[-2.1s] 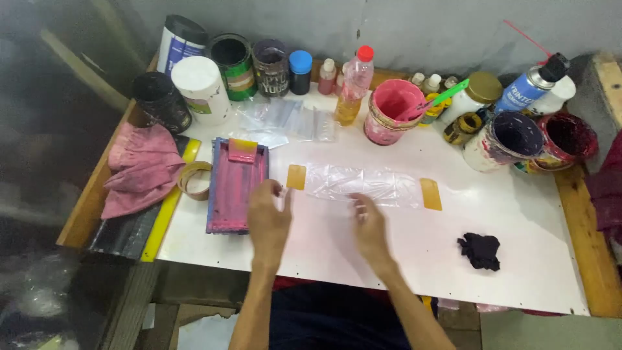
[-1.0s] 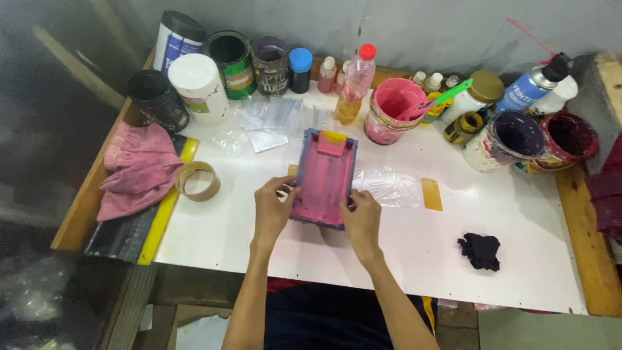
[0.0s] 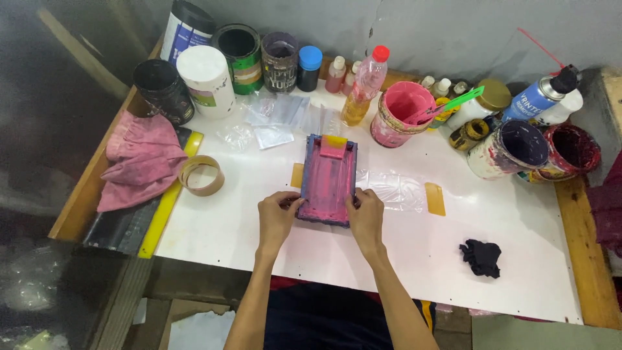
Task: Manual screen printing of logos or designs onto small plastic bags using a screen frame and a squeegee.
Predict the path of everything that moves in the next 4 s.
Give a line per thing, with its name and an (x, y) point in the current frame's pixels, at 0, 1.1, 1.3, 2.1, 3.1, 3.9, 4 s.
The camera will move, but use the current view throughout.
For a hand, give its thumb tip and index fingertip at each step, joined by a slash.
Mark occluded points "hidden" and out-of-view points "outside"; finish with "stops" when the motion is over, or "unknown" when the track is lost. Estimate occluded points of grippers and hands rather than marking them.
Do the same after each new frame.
left hand: (303, 201)/(302, 196) (299, 201)/(298, 196) (299, 201)/(298, 196) (300, 201)/(298, 196) (300, 186)/(305, 172) (304, 180)/(305, 177) (304, 181)/(305, 178)
right hand: (351, 197)/(351, 194) (345, 197)/(349, 191) (344, 197)/(349, 191) (345, 197)/(350, 192) (336, 142)/(332, 130) (334, 156)/(327, 154) (335, 155)/(328, 153)

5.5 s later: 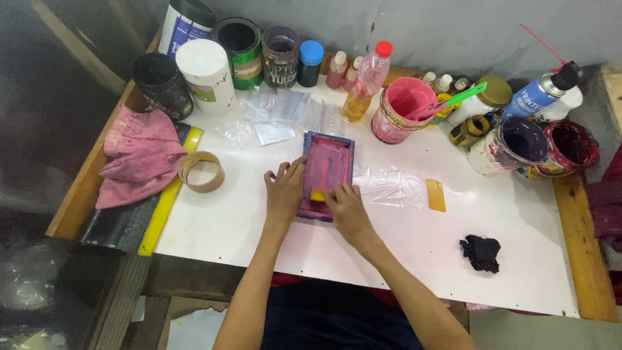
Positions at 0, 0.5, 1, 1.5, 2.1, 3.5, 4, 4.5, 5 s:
small yellow squeegee with pink blade: (323, 197) (328, 154) (322, 160) (319, 202) (333, 155) (326, 178) (332, 176) (331, 145) (334, 142)
right hand: (331, 202)/(323, 198) (335, 156)/(329, 152) (325, 162)/(323, 160) (331, 206)/(322, 203) (337, 156)/(333, 153) (331, 180)/(326, 180) (340, 180)/(331, 176) (333, 146)/(328, 139) (368, 170)/(364, 162)

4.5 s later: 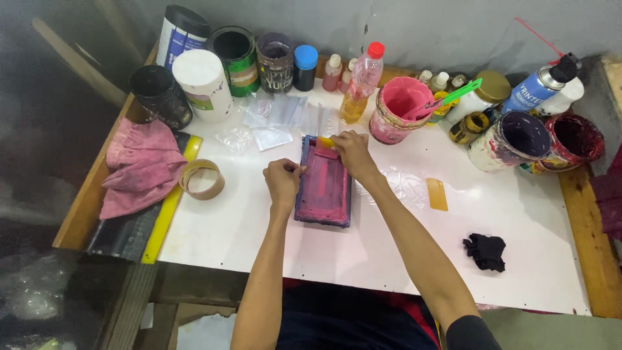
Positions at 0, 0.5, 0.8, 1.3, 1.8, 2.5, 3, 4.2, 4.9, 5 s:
blue screen printing frame with pink ink: (325, 181) (324, 180) (327, 180) (326, 180) (327, 176) (395, 216) (366, 187) (354, 182) stops
small yellow squeegee with pink blade: (328, 147) (370, 149) stops
left hand: (306, 169)/(302, 170) (306, 167)/(300, 167) (309, 172)/(302, 168) (308, 166)/(305, 171) (307, 163)/(305, 171) (374, 207)/(373, 206) (302, 183)/(311, 176) (325, 181)/(328, 178) (336, 197)/(333, 188) (335, 198)/(333, 188)
right hand: (331, 147)/(326, 141) (366, 170)/(362, 163) (357, 192)/(354, 177) (355, 193)/(353, 178) (360, 195)/(355, 179) (415, 228)/(418, 221) (389, 197)/(391, 193) (375, 190)/(378, 186) stops

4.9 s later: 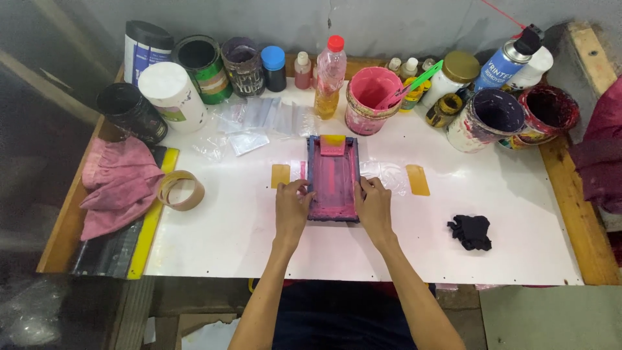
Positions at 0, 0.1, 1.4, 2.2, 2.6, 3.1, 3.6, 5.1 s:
small yellow squeegee with pink blade: (332, 145) (332, 145) (332, 145) (332, 145) (330, 144) (327, 150) (326, 153) (327, 182)
left hand: (314, 195)/(310, 186) (313, 196)/(310, 187) (297, 188)/(301, 183) (314, 196)/(314, 174) (314, 197)/(313, 178) (309, 190)/(310, 181) (309, 192)/(310, 181) (309, 189)/(309, 176)
right hand: (355, 184)/(356, 179) (356, 184)/(356, 178) (360, 183)/(361, 176) (351, 163)/(345, 146) (335, 141)/(329, 132) (337, 152)/(329, 148) (339, 153)/(329, 151) (338, 188)/(334, 183)

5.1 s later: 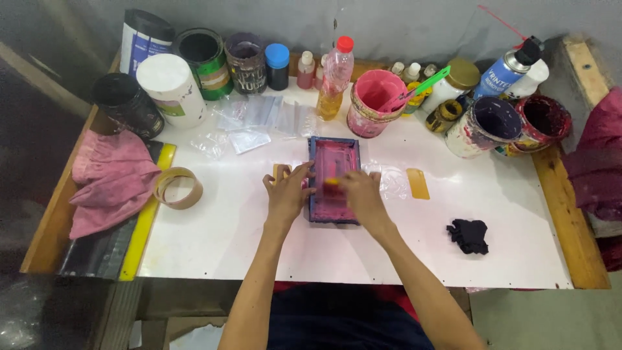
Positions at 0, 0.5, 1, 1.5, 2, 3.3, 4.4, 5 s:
small yellow squeegee with pink blade: (336, 184) (331, 148) (333, 197) (345, 169) (342, 150) (338, 154) (339, 147) (342, 145)
right hand: (341, 190)/(336, 185) (337, 151)/(330, 148) (341, 198)/(334, 197) (352, 173)/(343, 169) (344, 151)/(337, 149) (336, 151)/(332, 152) (338, 145)/(331, 144) (334, 141)/(334, 135)

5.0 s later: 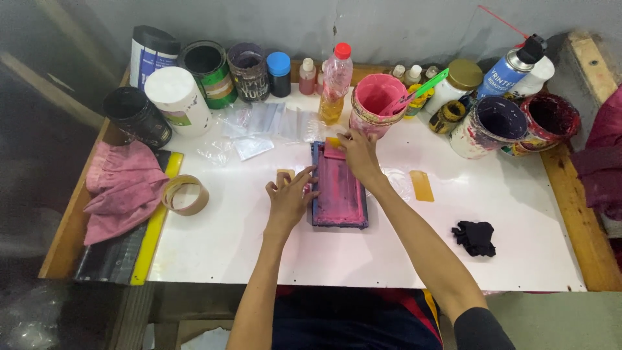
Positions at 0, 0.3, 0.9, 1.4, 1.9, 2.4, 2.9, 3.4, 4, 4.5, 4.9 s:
blue screen printing frame with pink ink: (339, 185) (338, 184) (338, 185) (338, 184) (359, 186) (399, 199) (380, 187) (377, 186) (379, 186) (375, 188) (374, 188)
small yellow squeegee with pink blade: (336, 148) (399, 154) stops
left hand: (317, 194)/(314, 187) (299, 186)/(312, 177) (281, 200)/(299, 188) (281, 197)/(299, 189) (282, 197)/(298, 189) (281, 197)/(297, 187) (346, 210)/(354, 199) (352, 213)/(356, 201) stops
right hand: (336, 144)/(337, 137) (356, 157)/(351, 142) (359, 199)/(364, 194) (360, 195)/(361, 194) (383, 200)/(385, 195) (422, 213)/(424, 209) (404, 198)/(407, 195) (399, 197)/(401, 193) (398, 201)/(403, 195) stops

